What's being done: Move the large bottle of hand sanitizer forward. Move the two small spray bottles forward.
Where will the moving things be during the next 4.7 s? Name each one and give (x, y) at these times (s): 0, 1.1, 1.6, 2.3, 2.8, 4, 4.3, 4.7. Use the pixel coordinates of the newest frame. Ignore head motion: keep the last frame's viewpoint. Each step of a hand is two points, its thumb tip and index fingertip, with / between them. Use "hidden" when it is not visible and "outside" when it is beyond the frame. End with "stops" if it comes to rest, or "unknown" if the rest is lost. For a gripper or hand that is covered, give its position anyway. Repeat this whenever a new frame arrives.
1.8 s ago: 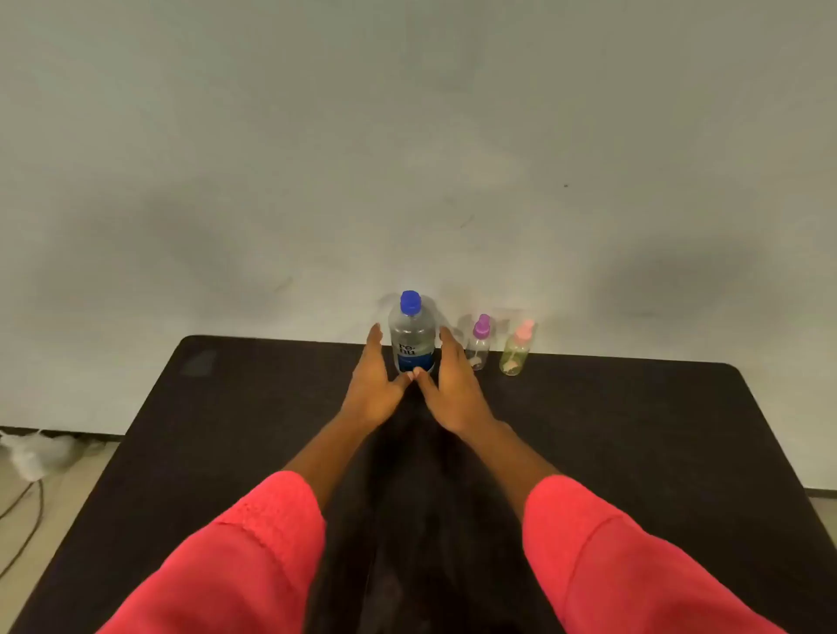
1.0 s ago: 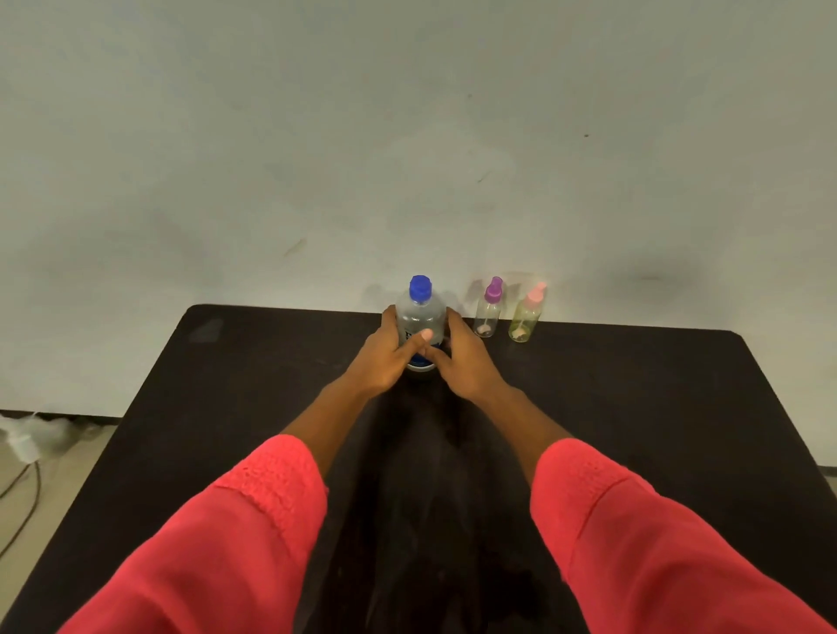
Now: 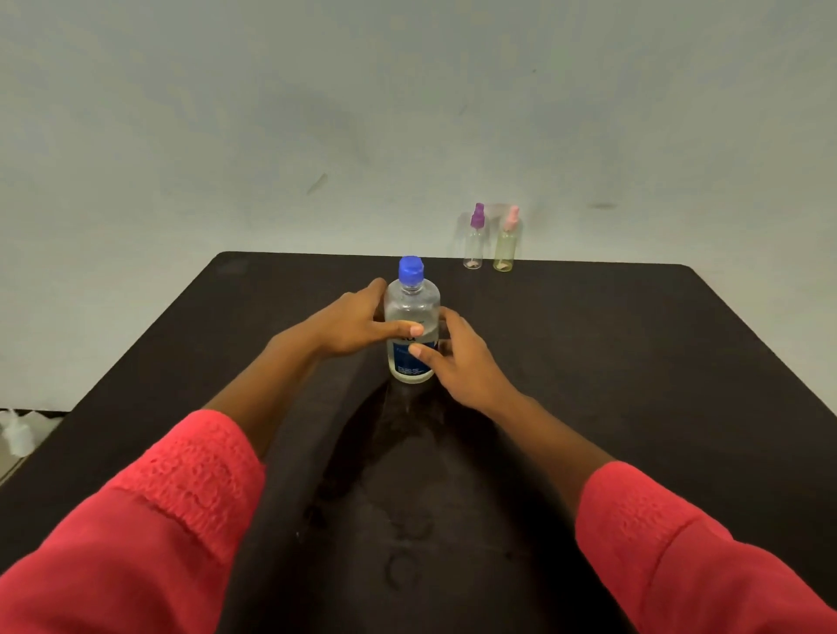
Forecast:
large clear bottle with blue label: (412, 328) (385, 403) (378, 398) stops
blue bottle cap: (411, 269) (379, 340) stops
small yellowish spray bottle: (505, 251) (505, 251) (505, 251) (505, 251) (505, 251) (544, 300) (563, 352) (543, 412)
pink spray cap with tube: (511, 218) (511, 218) (511, 218) (511, 218) (511, 218) (560, 262) (583, 306) (562, 375)
small clear spray bottle: (473, 248) (473, 248) (473, 248) (473, 248) (473, 248) (521, 304) (534, 360) (506, 423)
purple spray cap with tube: (477, 216) (477, 216) (477, 216) (477, 216) (477, 216) (533, 268) (551, 317) (519, 387)
left hand: (423, 325)/(402, 301) (396, 413)/(373, 374) (346, 389)/(294, 310) (499, 262)/(479, 261) (490, 259)/(453, 249) (527, 312)/(509, 287) (544, 368)/(524, 337) (513, 424)/(497, 385)
right hand: (409, 345)/(422, 313) (383, 434)/(402, 381) (416, 393)/(439, 325) (529, 274)/(545, 263) (506, 265)/(529, 249) (535, 309)/(549, 285) (548, 365)/(565, 335) (528, 427)/(550, 402)

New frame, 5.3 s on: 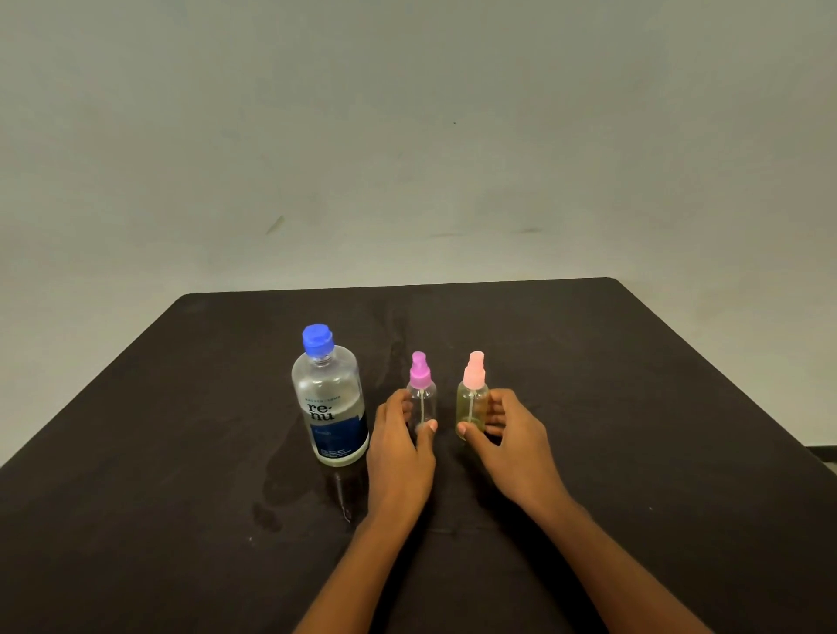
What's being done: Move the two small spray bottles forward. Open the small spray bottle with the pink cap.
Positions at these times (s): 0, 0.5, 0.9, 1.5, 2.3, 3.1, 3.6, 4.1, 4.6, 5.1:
small yellowish spray bottle: (472, 409) (471, 408) (470, 411) (479, 417) (436, 393) (431, 404) stops
left hand: (432, 421)/(412, 384) (442, 452)/(418, 408) (483, 427)/(469, 377) (500, 420)/(476, 378) (448, 408)/(438, 352) (447, 422)/(437, 365) stops
right hand: (458, 427)/(474, 401) (455, 426)/(481, 383) (464, 399)/(486, 343) (470, 400)/(488, 341) (465, 383)/(457, 351) (454, 391)/(446, 382) (451, 402)/(440, 379) (447, 408)/(442, 362) (452, 378)/(450, 361) (449, 378)/(450, 383)

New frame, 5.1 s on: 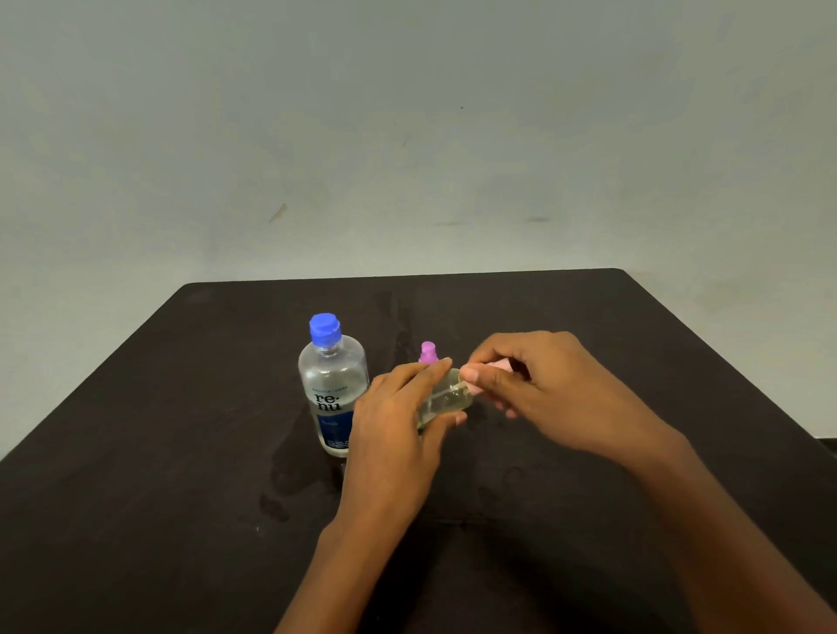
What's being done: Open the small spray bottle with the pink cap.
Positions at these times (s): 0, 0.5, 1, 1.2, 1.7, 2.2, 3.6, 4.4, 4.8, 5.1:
small yellowish spray bottle: (445, 399) (438, 397) (441, 404) (439, 399) (441, 399) (449, 402) (525, 380) (506, 380) (499, 398) (499, 398)
pink spray cap with tube: (487, 374) (480, 373) (481, 376) (478, 369) (478, 373) (489, 371) (574, 387) (564, 398) (560, 401) (522, 426)
left hand: (460, 411)/(452, 356) (460, 412)/(451, 357) (462, 418)/(450, 363) (461, 413)/(451, 358) (462, 412)/(450, 358) (468, 418)/(455, 361) (537, 388)/(517, 369) (528, 394)/(489, 354) (477, 382)/(458, 353) (456, 392)/(404, 320)
right hand: (461, 368)/(461, 374) (460, 386)/(451, 376) (474, 400)/(450, 371) (469, 370)/(460, 348) (475, 360)/(472, 359) (469, 379)/(462, 373) (561, 379)/(576, 380) (547, 395)/(575, 371) (539, 401)/(573, 369) (548, 380)/(575, 364)

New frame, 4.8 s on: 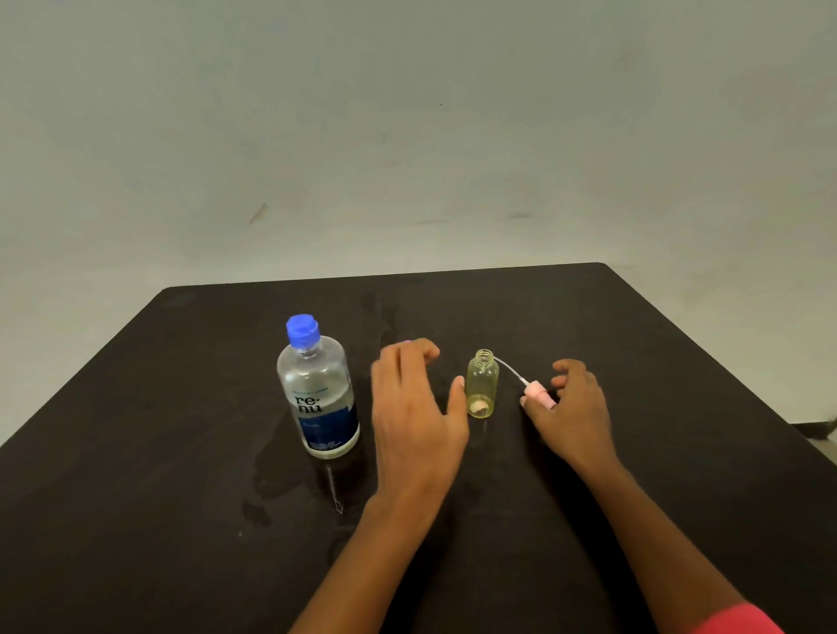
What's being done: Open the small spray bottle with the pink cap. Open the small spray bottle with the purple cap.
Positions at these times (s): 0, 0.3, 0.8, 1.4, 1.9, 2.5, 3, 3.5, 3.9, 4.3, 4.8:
pink spray cap with tube: (540, 396) (505, 424) stops
purple spray cap with tube: (409, 356) (409, 356) (421, 360) (448, 354) (461, 368) (447, 376) (452, 373) (458, 373) stops
left hand: (458, 380)/(438, 351) (438, 390)/(383, 320) (439, 392)/(419, 357) (447, 385)/(432, 344) (451, 399)/(437, 354) (447, 400)/(432, 353) (450, 400)/(436, 353) stops
right hand: (522, 396)/(555, 364) (531, 375)/(557, 359) (554, 352)/(568, 332) (437, 362)/(434, 347) (447, 375)/(438, 364) (437, 354)/(441, 349) (448, 347)/(450, 354) (447, 369)/(443, 371) (453, 379)/(440, 369) (448, 392)/(438, 367) (433, 374)/(439, 360)

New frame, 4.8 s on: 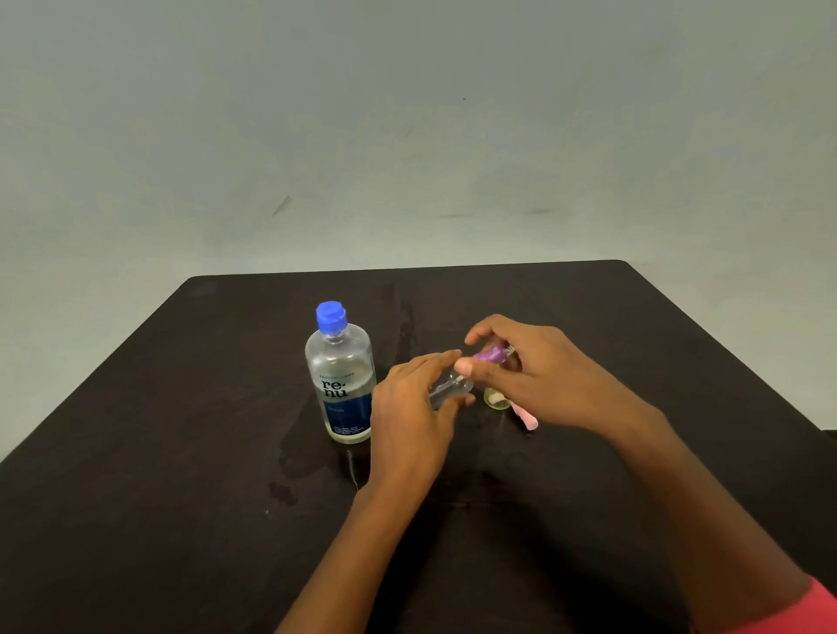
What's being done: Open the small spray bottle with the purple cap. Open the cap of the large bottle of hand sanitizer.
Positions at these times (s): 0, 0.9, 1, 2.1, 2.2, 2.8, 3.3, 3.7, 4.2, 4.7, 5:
pink spray cap with tube: (526, 416) (526, 416) (526, 416) (526, 416) (526, 416) (526, 409) (591, 365) (591, 376) (584, 381) (576, 385) (576, 385)
small clear spray bottle: (449, 387) (451, 387) (449, 386) (443, 375) (438, 374) (419, 381) stops
purple spray cap with tube: (487, 358) (488, 364) (484, 362) (573, 378) (573, 379) (526, 400) stops
left hand: (470, 391)/(460, 347) (472, 395)/(461, 349) (470, 392)/(459, 348) (445, 381)/(425, 340) (442, 379)/(417, 337) (447, 370)/(397, 314) (456, 358)/(408, 296) (427, 338)/(397, 285) (359, 337)/(263, 304) (369, 348)/(328, 323) (369, 349)/(328, 327)
right hand: (458, 362)/(462, 349) (468, 375)/(464, 362) (463, 374)/(463, 349) (559, 378)/(576, 371) (558, 380)/(576, 372) (495, 407)/(518, 372) (578, 360)/(598, 335) (585, 367)/(602, 353) (445, 274)/(444, 258) (302, 312)/(321, 308) (295, 331)/(305, 303)

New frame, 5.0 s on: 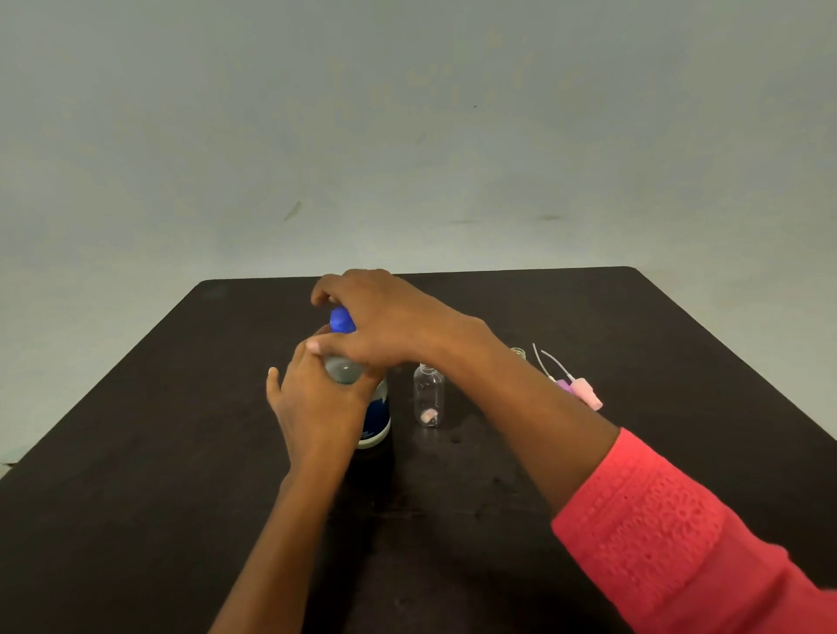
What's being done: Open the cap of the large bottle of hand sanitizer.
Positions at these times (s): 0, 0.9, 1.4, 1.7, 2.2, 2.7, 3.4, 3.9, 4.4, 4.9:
blue bottle cap: (341, 320) (339, 322) (364, 265) (536, 256) (595, 361) (594, 362) (600, 361) stops
small yellowish spray bottle: (518, 354) (518, 354) (518, 354) (518, 354) (518, 354) (518, 354) (518, 354) (518, 354) (510, 383) (458, 289)
left hand: (380, 354)/(340, 332) (385, 355)/(338, 331) (390, 350)/(337, 321) (388, 351)/(338, 320) (389, 352)/(338, 323) (388, 351)/(337, 321) (388, 352)/(335, 324) (387, 351)/(335, 323) (387, 351)/(334, 321) (457, 340)/(408, 287)
right hand: (310, 335)/(319, 308) (314, 338)/(321, 309) (358, 275)/(338, 260) (523, 258)/(533, 246) (584, 365)/(604, 347) (587, 370)/(598, 348) (590, 370)/(602, 361) (584, 338)/(590, 308) (506, 396)/(501, 334) (439, 288)/(478, 239)

